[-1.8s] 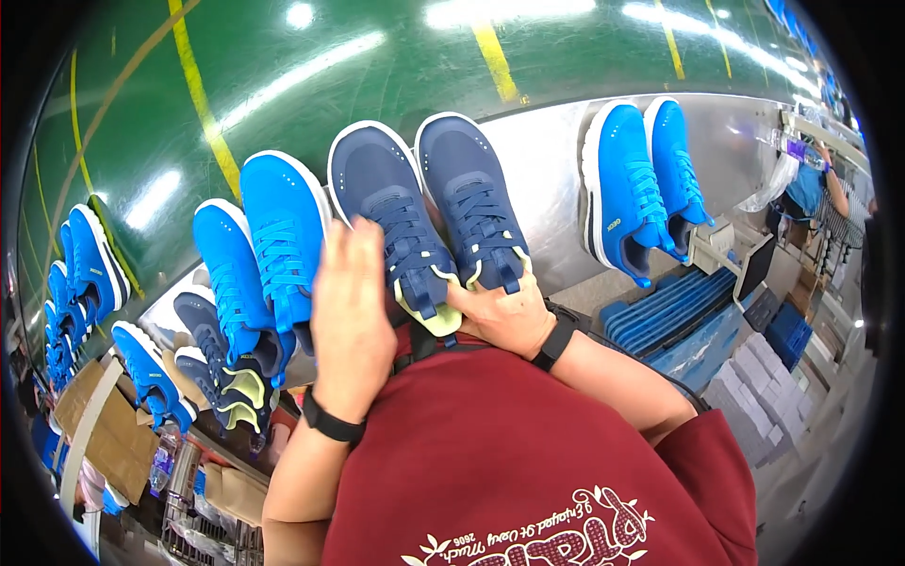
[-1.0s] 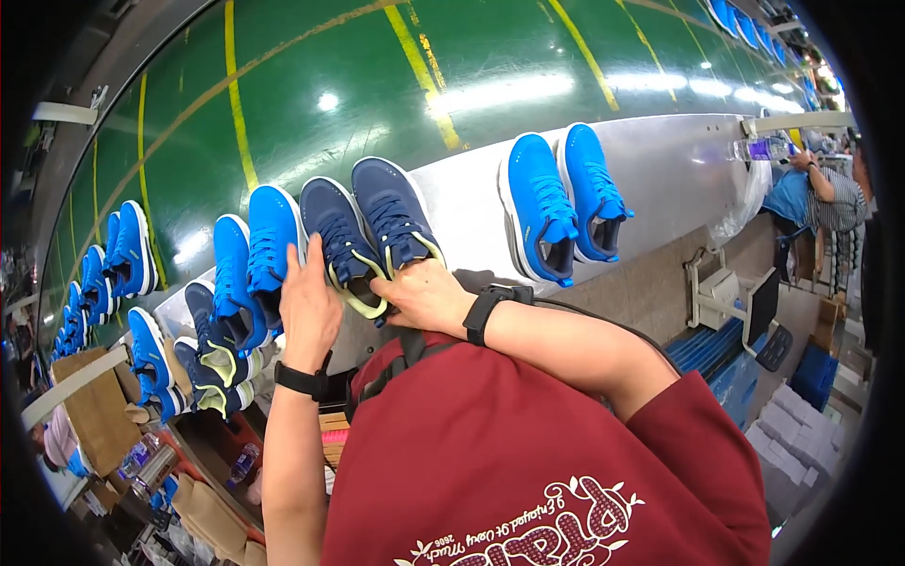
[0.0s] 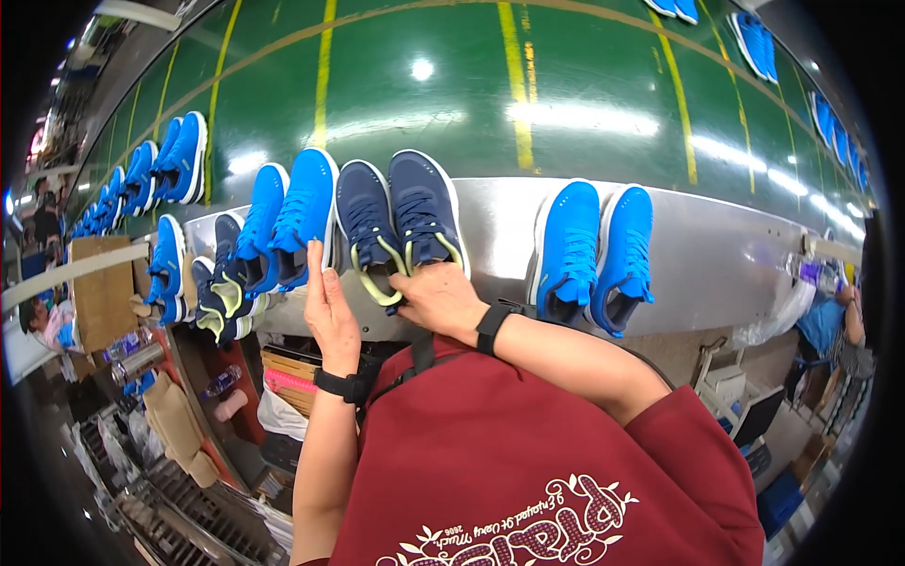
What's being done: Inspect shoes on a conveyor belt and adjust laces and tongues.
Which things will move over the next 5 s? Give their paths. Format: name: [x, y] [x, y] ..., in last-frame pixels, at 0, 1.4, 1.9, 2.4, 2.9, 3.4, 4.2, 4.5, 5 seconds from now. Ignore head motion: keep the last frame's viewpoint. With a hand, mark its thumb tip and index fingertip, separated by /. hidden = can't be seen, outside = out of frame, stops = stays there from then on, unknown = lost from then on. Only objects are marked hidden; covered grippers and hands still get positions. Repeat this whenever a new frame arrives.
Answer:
navy sneaker with lime lining: [368, 226] [400, 229] [398, 229] [398, 214] [605, 17] [592, 22] [592, 22] hidden hidden
navy sneaker with lime lining: [427, 215] [462, 220] [463, 222] [459, 207] [647, 22] [633, 41] [633, 41] hidden hidden
bright blue sneaker: [304, 216] [304, 216] [304, 216] [304, 216] [304, 216] [304, 216] [329, 231] [345, 248] [342, 245]
left hand: [329, 270]/[315, 242] [396, 259]/[389, 237] [397, 252]/[405, 234] [368, 224]/[373, 213] [430, 294]/[409, 242] [430, 283]/[410, 236] [305, 245]/[302, 221] [325, 278]/[328, 252] [324, 280]/[327, 259]
right hand: [401, 306]/[405, 289] [438, 315]/[438, 298] [450, 319]/[445, 293] [432, 308]/[446, 283] [621, 58]/[640, 42] [525, 92]/[524, 73] [356, 269]/[370, 218] [368, 293]/[387, 241] [356, 297]/[380, 242]

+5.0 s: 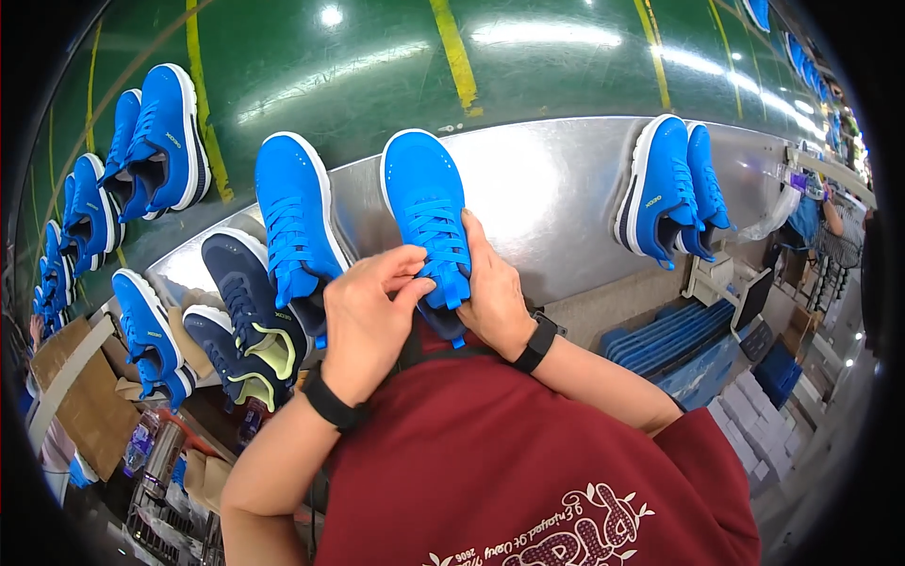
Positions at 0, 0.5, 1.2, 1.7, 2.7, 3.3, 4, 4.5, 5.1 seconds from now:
bright blue sneaker: [297, 229] [297, 229] [295, 225] [328, 268] [346, 228] [334, 229] outside outside outside
bright blue sneaker: [430, 226] [412, 226] [416, 230] [433, 224] [438, 219] [435, 201] outside outside outside
bright blue sneaker: [124, 153] [124, 153] [124, 153] [124, 153] [124, 153] [124, 153] [155, 102] [295, 185] [349, 244]
bright blue sneaker: [170, 137] [170, 137] [170, 137] [170, 137] [170, 137] [170, 137] [216, 87] [397, 165] [450, 183]
left hand: [422, 281]/[417, 252] [406, 295]/[412, 265] [359, 306]/[355, 277] [412, 321]/[404, 308] [342, 277]/[348, 246] [347, 233]/[331, 209] [247, 173]/[223, 137] [395, 279]/[406, 234] [413, 316]/[423, 298]
right hand: [445, 283]/[469, 209] [442, 278]/[452, 210] [455, 258]/[452, 194] [481, 260]/[469, 194] [386, 293]/[376, 279] [441, 334]/[424, 284] outside [425, 225]/[441, 137] [404, 276]/[387, 234]

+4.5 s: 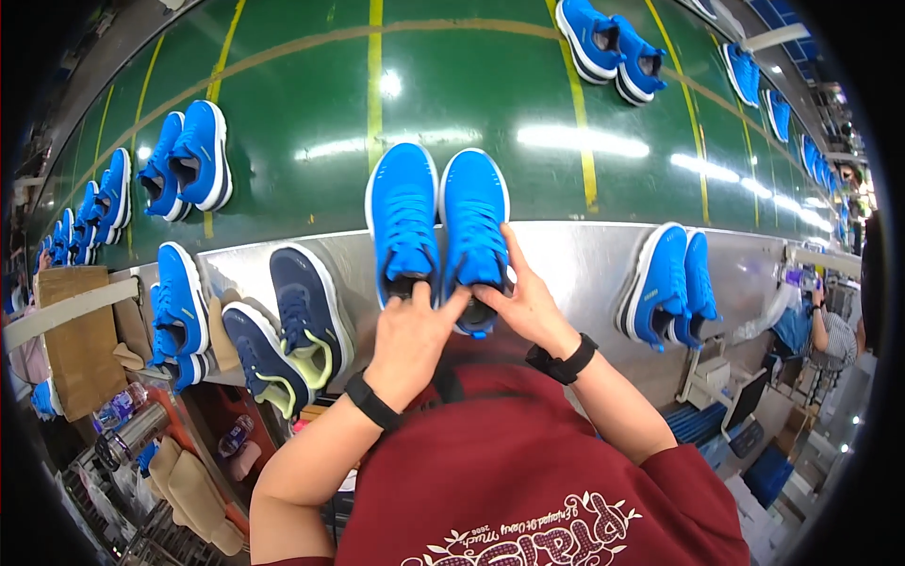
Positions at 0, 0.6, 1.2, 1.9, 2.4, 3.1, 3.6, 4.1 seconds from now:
bright blue sneaker: [404, 224] [427, 278] [424, 275] [409, 288] [402, 293] [398, 288] [398, 293] [403, 296]
bright blue sneaker: [475, 233] [511, 251] stops
left hand: [444, 326]/[464, 290] [448, 363]/[460, 348] [449, 368]/[469, 353] [433, 376]/[446, 368] [399, 332]/[388, 299] [378, 329]/[390, 313] [413, 359]/[399, 307] [405, 334]/[366, 276]
right hand: [480, 286]/[505, 222] [459, 320]/[452, 285] [454, 322]/[447, 283] [456, 350]/[470, 285] [440, 333]/[457, 271] [439, 334]/[443, 278] [438, 331]/[444, 273] [442, 330]/[446, 271]

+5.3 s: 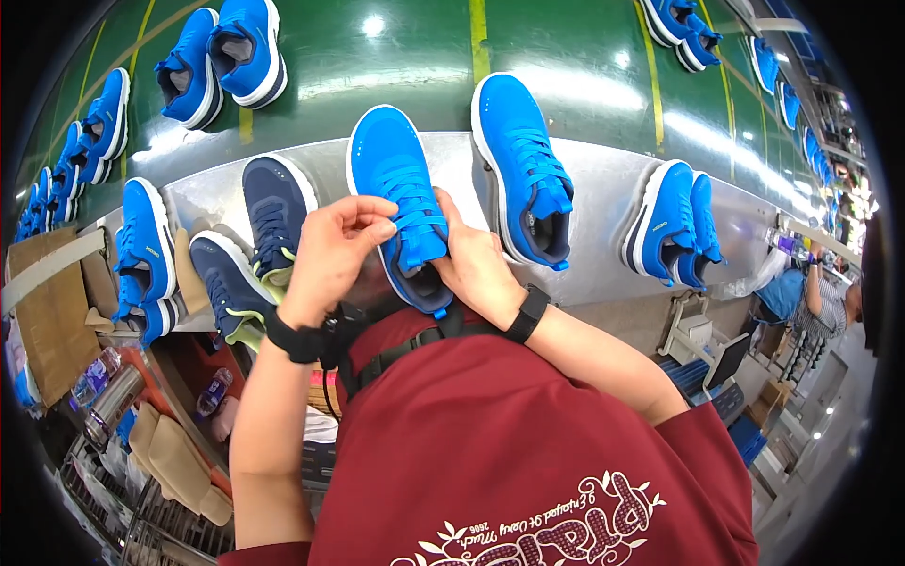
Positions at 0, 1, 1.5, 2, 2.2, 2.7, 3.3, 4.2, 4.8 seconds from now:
bright blue sneaker: [400, 205] [399, 202] [406, 202] [403, 197] [416, 188] [452, 176] [568, 14] [634, 16] [634, 16]
bright blue sneaker: [523, 170] [523, 170] [523, 170] [523, 170] [523, 170] [544, 173] [630, 49] [707, 62] [707, 62]
bright blue sneaker: [190, 68] [190, 68] [190, 68] [190, 68] [190, 68] [190, 68] [190, 68] [300, 7] [322, 40]
bright blue sneaker: [246, 50] [246, 50] [246, 50] [246, 50] [246, 50] [246, 50] [246, 50] [364, 15] [384, 32]
left hand: [393, 228]/[393, 212] [438, 264]/[360, 176] [443, 265]/[366, 177] [423, 245]/[371, 172] [436, 235]/[391, 165] [496, 286]/[509, 238] [613, 89]/[597, 42] [335, 83]/[313, 28] [375, 105]/[352, 80]
right hand: [434, 250]/[440, 190] [422, 213]/[419, 172] [430, 204]/[406, 167] [564, 153]/[561, 120] [603, 231]/[603, 209] [572, 275]/[567, 256] [675, 295]/[674, 278] [638, 272]/[639, 257] [706, 101]/[727, 98]

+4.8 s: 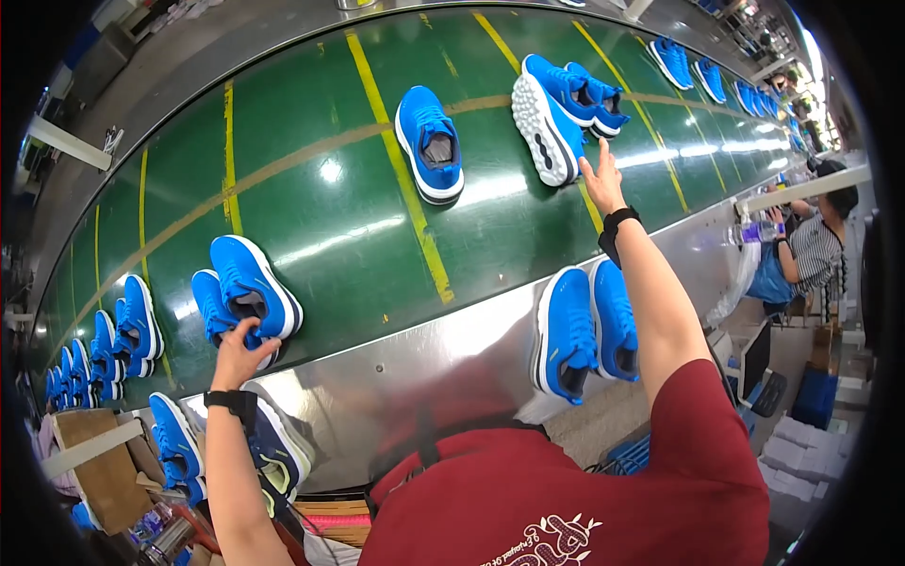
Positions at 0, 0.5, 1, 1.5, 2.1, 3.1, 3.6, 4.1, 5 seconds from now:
bright blue sneaker: [547, 129] [494, 127] [521, 158] stops
bright blue sneaker: [221, 311] [218, 314] [320, 403] [332, 424] [332, 424] [332, 424] [332, 424] [332, 424] [323, 419]
bright blue sneaker: [257, 286] [258, 292] [378, 369] [386, 365] [406, 370] [409, 384] [407, 387] [392, 372] [438, 354]
left hand: [277, 344]/[259, 323] [281, 338]/[258, 327] [399, 459]/[377, 429] [441, 425]/[432, 415] [457, 433]/[443, 420] [400, 413]/[389, 395] [399, 415]/[398, 401] [438, 437]/[425, 398] [351, 428]/[300, 397]
right hand: [580, 158]/[602, 135] [490, 162]/[480, 129] [417, 388]/[404, 365] [415, 402]/[402, 382] [433, 381]/[418, 355] [442, 410]/[430, 357] [446, 409]/[431, 362] [440, 411]/[422, 363] [349, 427]/[336, 403]

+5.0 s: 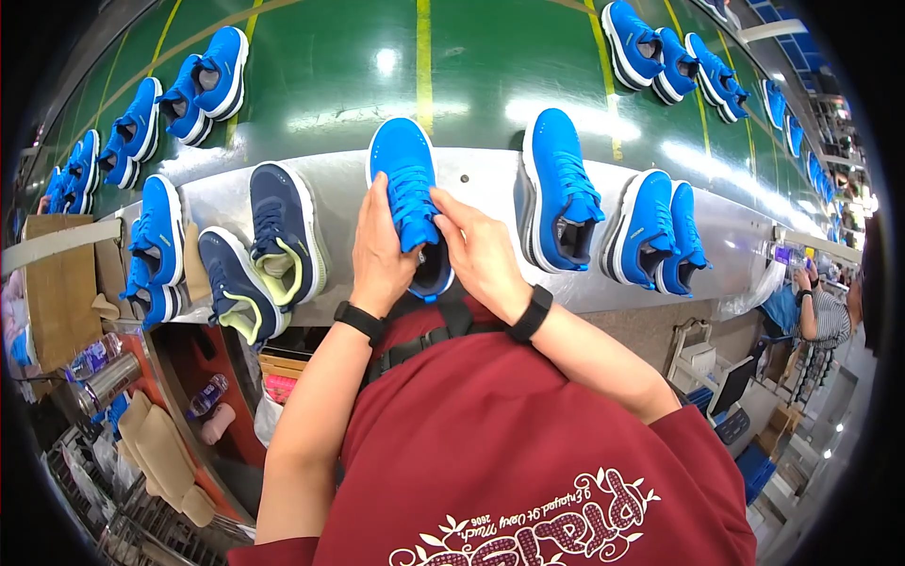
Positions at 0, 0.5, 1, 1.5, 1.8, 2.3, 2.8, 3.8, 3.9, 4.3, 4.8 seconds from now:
left hand: [414, 242]/[382, 174] [418, 244]/[403, 177] [425, 237]/[401, 178] [430, 250]/[402, 178] [414, 247]/[406, 179] [434, 254]/[398, 175] [433, 243]/[406, 178] [414, 214]/[412, 199] [405, 213]/[410, 200] [370, 196]/[374, 182] [414, 262]/[373, 187]
right hand: [440, 220]/[434, 187] [451, 222]/[452, 200] [459, 201]/[442, 190] [475, 255]/[479, 190] [445, 252]/[460, 182] [457, 238]/[452, 203] [461, 210]/[452, 181] [441, 255]/[460, 185] [439, 255]/[459, 187] [433, 253]/[457, 190] [444, 256]/[458, 188]

